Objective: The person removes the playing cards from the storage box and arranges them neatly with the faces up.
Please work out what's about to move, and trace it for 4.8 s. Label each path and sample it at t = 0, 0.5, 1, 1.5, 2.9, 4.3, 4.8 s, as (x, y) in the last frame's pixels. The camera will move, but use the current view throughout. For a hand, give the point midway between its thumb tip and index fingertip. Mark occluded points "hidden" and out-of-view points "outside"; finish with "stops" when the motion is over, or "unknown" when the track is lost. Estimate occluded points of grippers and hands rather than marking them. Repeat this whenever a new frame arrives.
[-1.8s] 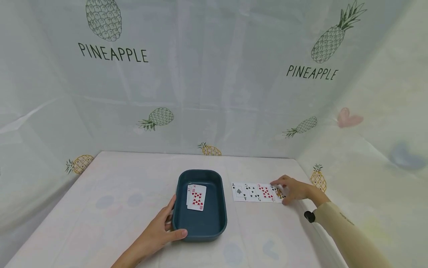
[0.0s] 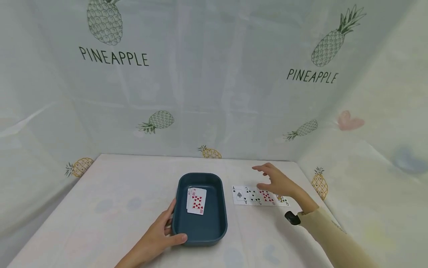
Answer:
ten of hearts card: (197, 202) (197, 202) (197, 202) (197, 201) (195, 198) (274, 182) (290, 187)
right hand: (257, 180) (217, 185) (199, 197) (195, 203) (193, 201) (275, 185) (292, 189)

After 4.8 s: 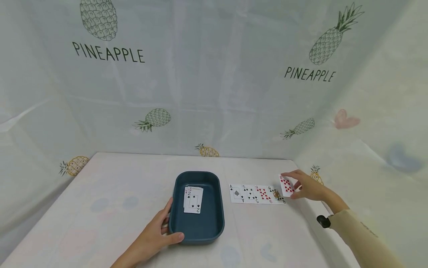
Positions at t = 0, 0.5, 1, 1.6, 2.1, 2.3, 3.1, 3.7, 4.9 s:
ten of hearts card: (288, 186) (292, 194) stops
right hand: (289, 188) (293, 197) (293, 199) (292, 199) (292, 199) (292, 199) (276, 184) (243, 185) (195, 192)

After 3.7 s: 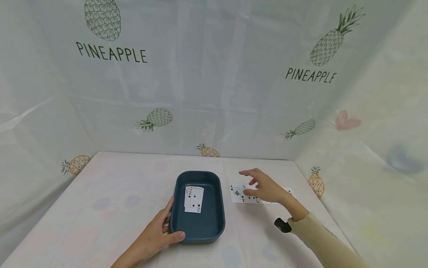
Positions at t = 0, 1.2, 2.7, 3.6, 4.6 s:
two of spades card: (194, 200) (194, 200) (192, 199) (193, 199) (195, 189)
right hand: (243, 185) (196, 191) (191, 201) (192, 201) (193, 190)

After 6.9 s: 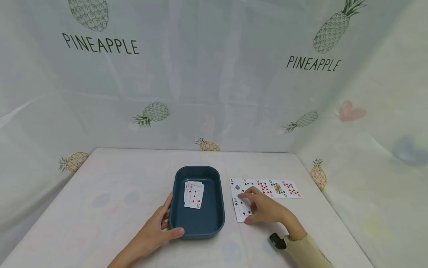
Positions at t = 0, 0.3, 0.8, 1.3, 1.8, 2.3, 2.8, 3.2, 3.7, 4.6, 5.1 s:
right hand: (243, 212) (242, 214) (242, 214) (242, 214) (242, 214) (242, 214) (240, 212) (228, 193) (200, 193) (192, 198) (193, 199)

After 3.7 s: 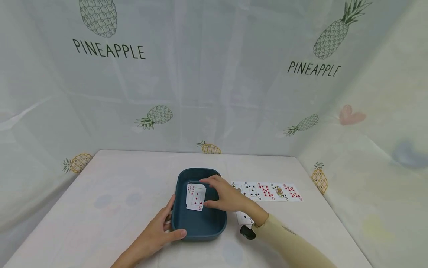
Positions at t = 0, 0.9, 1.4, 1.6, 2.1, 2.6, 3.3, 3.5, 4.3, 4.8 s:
three of diamonds card: (196, 199) (196, 198) (196, 198) (195, 198) (196, 198) (196, 197) (201, 193) (208, 193) (244, 203) (259, 209)
right hand: (202, 195) (195, 200) (195, 200) (195, 200) (195, 200) (194, 199) (200, 196) (207, 196) (245, 207) (260, 214)

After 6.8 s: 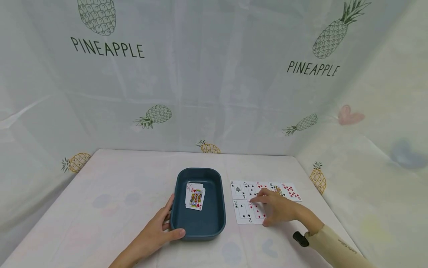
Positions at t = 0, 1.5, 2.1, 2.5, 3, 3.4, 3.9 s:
right hand: (259, 216) (216, 187) (200, 188) (194, 192) (194, 195) (195, 199) (195, 199)

